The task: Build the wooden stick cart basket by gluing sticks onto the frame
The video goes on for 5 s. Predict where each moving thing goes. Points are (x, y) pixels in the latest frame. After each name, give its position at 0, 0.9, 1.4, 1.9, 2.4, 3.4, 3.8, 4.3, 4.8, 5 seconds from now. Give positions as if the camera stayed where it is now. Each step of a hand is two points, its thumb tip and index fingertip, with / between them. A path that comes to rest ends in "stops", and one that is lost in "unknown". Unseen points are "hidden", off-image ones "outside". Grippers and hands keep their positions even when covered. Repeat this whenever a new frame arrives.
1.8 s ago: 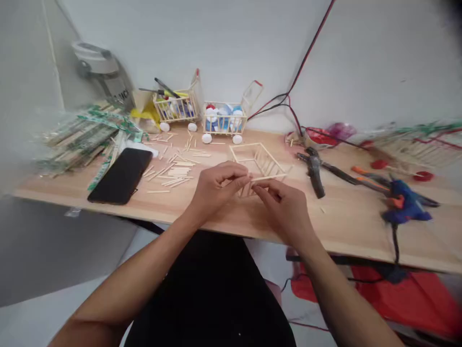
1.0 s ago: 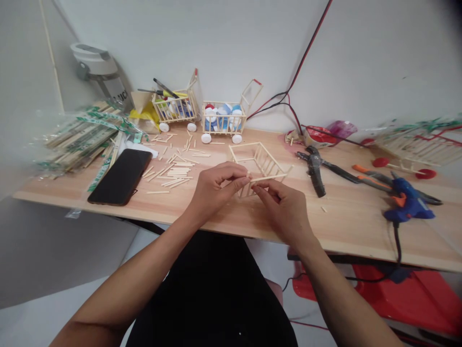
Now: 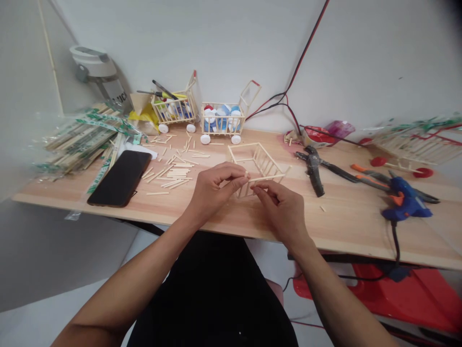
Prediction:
wooden stick basket frame: (256, 170) (256, 168) (256, 168) (256, 168) (257, 165) (259, 143) (255, 144) (254, 155) (256, 158) (256, 158)
left hand: (249, 179)/(251, 183) (249, 180)/(250, 183) (249, 180)/(250, 183) (248, 178)/(250, 181) (249, 169)/(250, 171) (241, 139)/(250, 138) (229, 130)/(238, 132) (221, 127)/(229, 130) (217, 137)/(223, 131) (219, 149)/(226, 142)
right hand: (256, 188)/(253, 187) (255, 188)/(252, 189) (256, 188)/(252, 186) (273, 185)/(266, 184) (282, 177)/(280, 174) (276, 154)/(276, 159) (276, 158)/(276, 164) (273, 169)/(274, 175) (274, 173)/(279, 180) (275, 173)/(278, 179)

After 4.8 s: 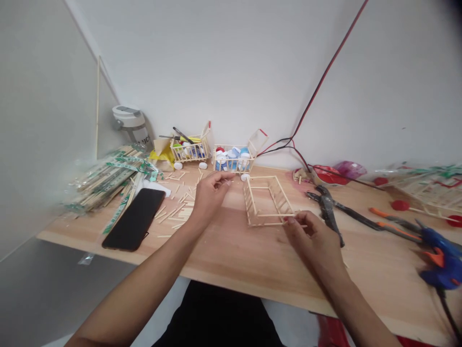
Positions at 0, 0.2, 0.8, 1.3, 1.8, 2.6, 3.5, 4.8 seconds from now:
left hand: (230, 182)/(235, 177) (230, 190)/(237, 183) (240, 192)/(242, 195) (220, 157)/(217, 160) (208, 143)/(204, 143) (192, 138)/(192, 155) (172, 165)/(174, 167) (183, 185)/(195, 174)

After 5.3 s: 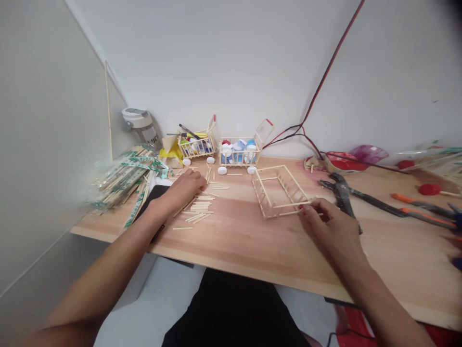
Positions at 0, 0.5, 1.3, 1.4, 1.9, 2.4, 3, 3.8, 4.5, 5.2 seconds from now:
short wooden stick: hidden (217, 185) (275, 226) (282, 230) (295, 232) (287, 213) (282, 212) (283, 212) (285, 229) (276, 252)
left hand: (203, 190)/(203, 193) (217, 189)/(215, 186) (279, 236)/(274, 232) (286, 239)/(282, 235) (297, 239)/(286, 238) (284, 242)/(282, 242) (282, 242)/(282, 242) (283, 242)/(283, 243) (278, 232)/(274, 233) (266, 231)/(269, 235)
right hand: (304, 207)/(306, 213) (301, 208)/(303, 213) (313, 222)/(309, 225) (299, 233)/(291, 228) (300, 228)/(296, 231) (290, 212)/(286, 212) (285, 210)/(281, 211) (286, 210)/(282, 210) (290, 222)/(290, 231) (276, 246)/(274, 253)

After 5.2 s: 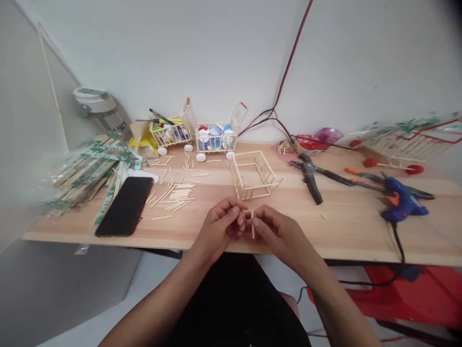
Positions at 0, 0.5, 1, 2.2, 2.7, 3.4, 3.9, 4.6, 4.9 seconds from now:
short wooden stick: (253, 226) (245, 233) (292, 218) hidden hidden hidden hidden hidden hidden
short wooden stick: hidden hidden hidden hidden hidden (207, 191) (258, 210) (258, 195) (259, 195)
left hand: (243, 208)/(246, 211) (186, 201)/(189, 199) (26, 242)/(56, 250) (179, 194)/(184, 194) (184, 178)/(189, 181) (208, 197)/(206, 194) (251, 215)/(248, 213) (245, 219)/(247, 217) (245, 219)/(247, 217)
right hand: (252, 221)/(251, 228) (245, 226)/(250, 238) (290, 210)/(293, 227) (223, 231)/(219, 232) (225, 234)/(220, 234) (234, 225)/(228, 224) (263, 207)/(262, 209) (260, 193)/(258, 192) (261, 192)/(259, 192)

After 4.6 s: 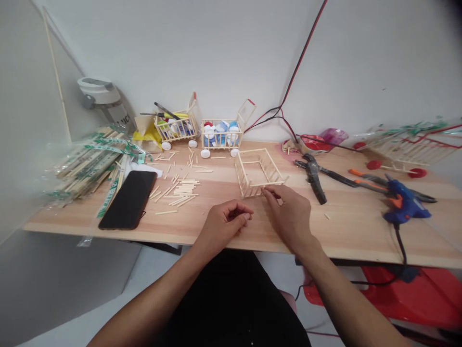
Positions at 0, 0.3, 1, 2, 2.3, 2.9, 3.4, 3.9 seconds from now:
blue hot glue gun: hidden hidden hidden (402, 197) (453, 194) (359, 224) (317, 224) (314, 222)
short wooden stick: (263, 193) (264, 193) (261, 205) (258, 212) (259, 213) (255, 209) stops
right hand: (265, 190)/(262, 190) (266, 189)/(263, 190) (266, 204)/(263, 207) (396, 201)/(416, 218) (434, 208)/(433, 211) (338, 235)/(323, 228) (313, 236)/(301, 245) (312, 235)/(307, 256)

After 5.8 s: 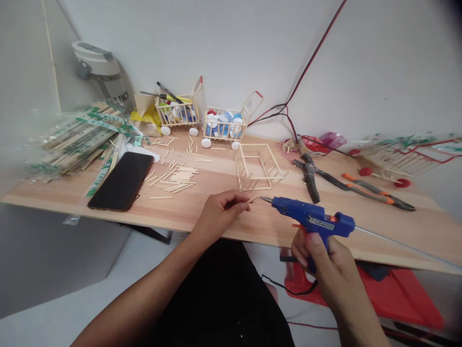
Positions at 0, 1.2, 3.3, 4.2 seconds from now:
blue hot glue gun: (312, 219) (316, 221) (399, 206) (399, 206)
short wooden stick: (252, 200) (252, 200) (248, 198) (263, 200)
left hand: (248, 204)/(252, 204) (247, 203)/(252, 204) (247, 205)/(244, 200) (260, 198)/(252, 190)

